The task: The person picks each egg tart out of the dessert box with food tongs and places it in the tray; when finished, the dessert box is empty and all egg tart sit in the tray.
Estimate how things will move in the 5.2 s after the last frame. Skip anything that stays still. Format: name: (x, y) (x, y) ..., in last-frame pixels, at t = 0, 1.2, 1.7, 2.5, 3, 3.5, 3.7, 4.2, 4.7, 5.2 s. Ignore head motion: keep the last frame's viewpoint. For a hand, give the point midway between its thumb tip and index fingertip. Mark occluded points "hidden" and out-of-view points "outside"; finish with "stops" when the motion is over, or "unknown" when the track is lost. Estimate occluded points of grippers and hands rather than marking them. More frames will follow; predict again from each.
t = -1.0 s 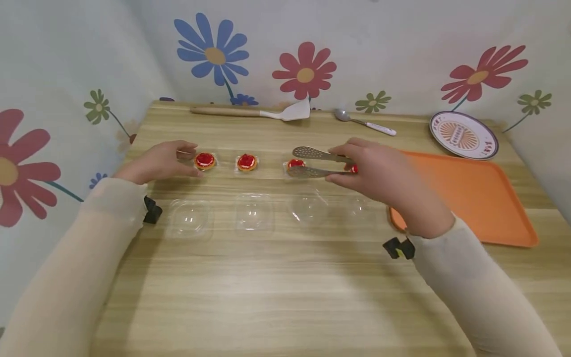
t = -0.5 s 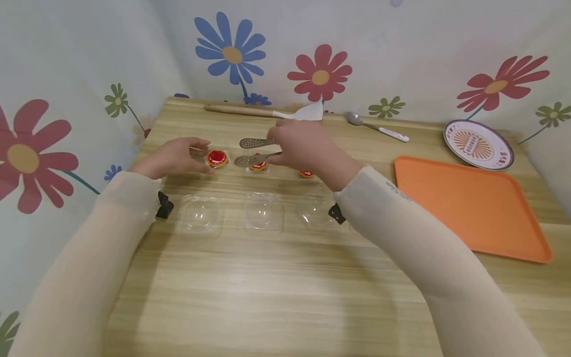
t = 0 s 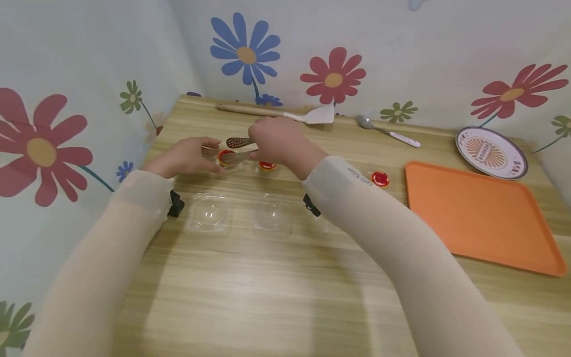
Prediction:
metal food tongs: (247, 148) (237, 151) (236, 152) (238, 145) (275, 131) (343, 137) (373, 139) (438, 158) (461, 174) (461, 177)
egg tart with red topping: (227, 157) (225, 155) (223, 154) (223, 150) (256, 135) (322, 139) (352, 141) (414, 159) (436, 174) (436, 178)
right hand: (251, 154) (239, 156) (238, 156) (240, 152) (275, 141) (340, 146) (368, 146) (431, 164) (453, 178) (454, 182)

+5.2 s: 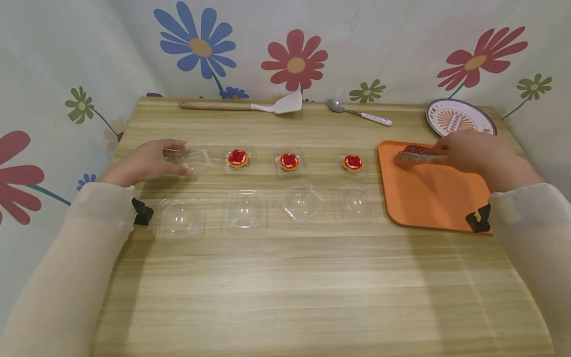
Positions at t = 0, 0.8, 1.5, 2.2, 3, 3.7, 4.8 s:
metal food tongs: (429, 155) (429, 156) (424, 146) (356, 132) (270, 146) (251, 150) (248, 153)
left hand: (188, 158) (188, 159) (188, 158) (195, 143) (231, 155) stops
right hand: (423, 160) (423, 163) (415, 152) (349, 138) (268, 155) (253, 157) (253, 160)

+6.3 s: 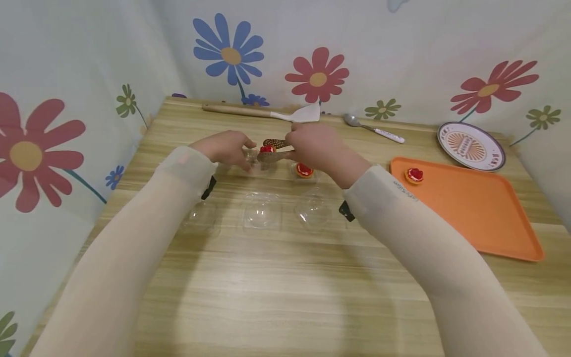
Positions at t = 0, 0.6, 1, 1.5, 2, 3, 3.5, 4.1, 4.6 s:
metal food tongs: (284, 150) (353, 145) (410, 149) (464, 166) (477, 179) (472, 185) (473, 187) (476, 183) (434, 158)
egg tart with red topping: (268, 153) (333, 143) (388, 144) (440, 159) (451, 173) (447, 179) stops
left hand: (250, 159) (251, 159) (251, 159) (251, 158) (252, 158) (253, 159) (252, 159) (253, 158) (261, 152)
right hand: (285, 159) (347, 153) (401, 155) (450, 169) (465, 177) (463, 190) (461, 190) (463, 184) (423, 164)

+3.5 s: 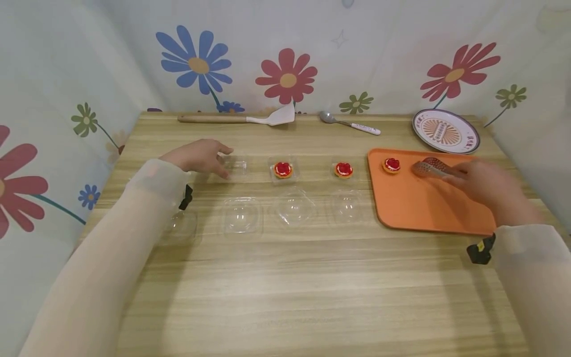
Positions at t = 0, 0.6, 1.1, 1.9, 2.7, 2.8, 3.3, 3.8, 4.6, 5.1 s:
metal food tongs: (448, 173) (449, 168) (405, 147) (304, 161) (298, 164) (298, 165) (297, 165) (298, 165) (299, 164) (302, 162)
left hand: (228, 164) (229, 163) (236, 157) (278, 169) (274, 175) (274, 175) (275, 170) stops
right hand: (437, 176) (437, 170) (395, 154) (301, 167) (297, 170) (296, 170) (297, 171) (296, 173) (297, 171) (301, 169)

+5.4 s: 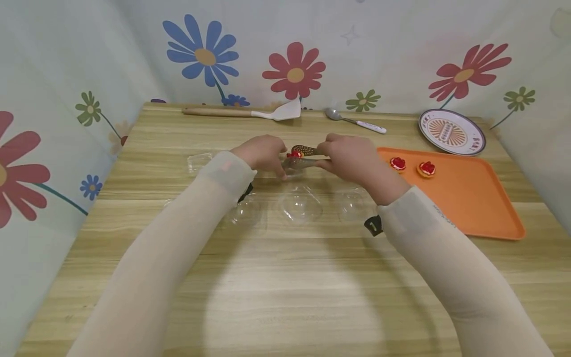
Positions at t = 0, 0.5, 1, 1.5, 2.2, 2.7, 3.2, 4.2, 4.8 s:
metal food tongs: (314, 158) (346, 149) (416, 146) (474, 165) (489, 177) (489, 181) (488, 180) (459, 144) (382, 166)
egg tart with red topping: (296, 158) (325, 147) (393, 140) (451, 154) (468, 167) (467, 171) (466, 171) (472, 172) (472, 172)
right hand: (312, 164) (343, 156) (409, 152) (460, 165) (481, 180) (481, 185) (480, 182) (445, 151) (375, 170)

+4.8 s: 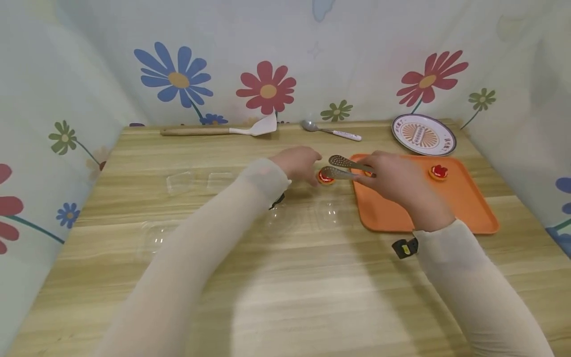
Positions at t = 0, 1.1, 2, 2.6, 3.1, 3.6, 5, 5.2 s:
metal food tongs: (354, 172) (343, 176) (343, 175) (347, 171) (392, 164) (433, 188) (440, 204) (439, 203)
egg tart with red topping: (326, 177) (326, 177) (327, 175) (331, 170) (370, 158) (409, 180) (416, 195) (417, 195)
right hand: (347, 175) (341, 183) (341, 180) (343, 176) (383, 169) (426, 192) (432, 206) (434, 201)

